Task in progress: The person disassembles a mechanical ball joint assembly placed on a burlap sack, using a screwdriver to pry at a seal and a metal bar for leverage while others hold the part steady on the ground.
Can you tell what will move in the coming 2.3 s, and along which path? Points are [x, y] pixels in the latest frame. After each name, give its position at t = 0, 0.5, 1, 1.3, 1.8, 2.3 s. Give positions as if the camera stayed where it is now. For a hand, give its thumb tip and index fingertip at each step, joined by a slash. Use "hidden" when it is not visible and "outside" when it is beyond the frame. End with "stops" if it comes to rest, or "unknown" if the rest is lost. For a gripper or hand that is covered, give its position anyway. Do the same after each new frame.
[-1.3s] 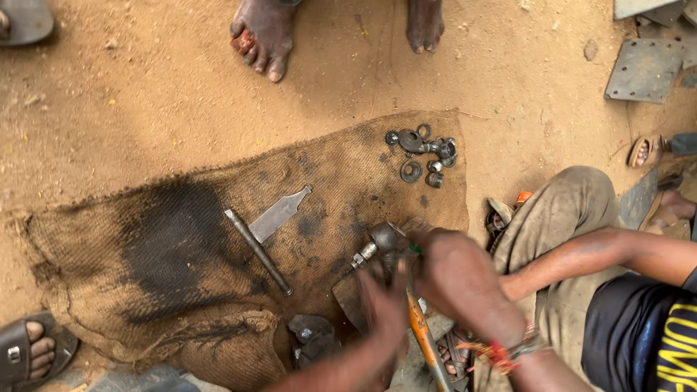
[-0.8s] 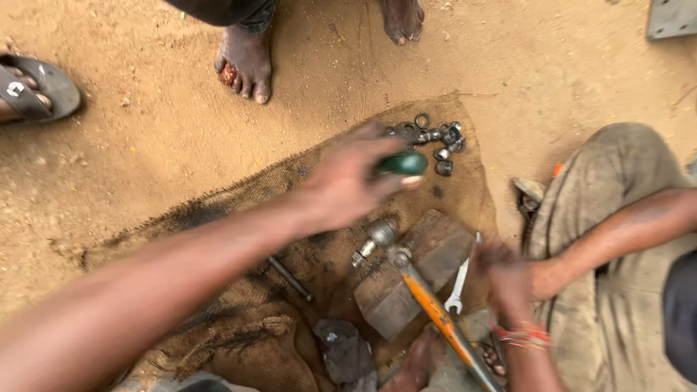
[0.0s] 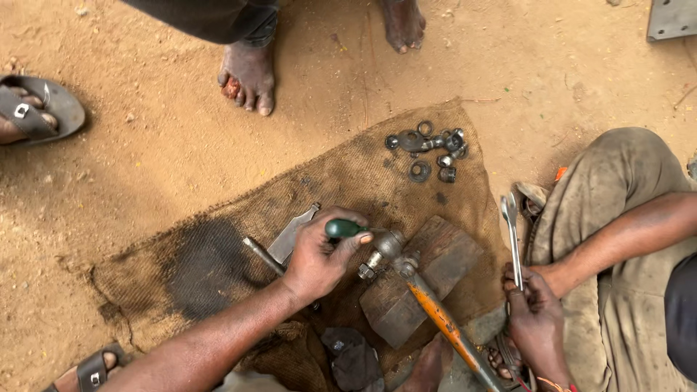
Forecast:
silver open-ended wrench: [515, 256] [486, 242] [365, 284] [370, 229] [420, 222] [409, 226]
left hand: [369, 235]/[367, 227] [372, 239]/[373, 230] [373, 237]/[374, 223] [359, 253]/[357, 235] [370, 238]/[375, 224] [370, 234]/[379, 228]
right hand: [508, 290]/[509, 278] [490, 270]/[497, 240] [411, 310]/[404, 261] [448, 284]/[405, 222] [461, 267]/[444, 208] [460, 276]/[442, 212]

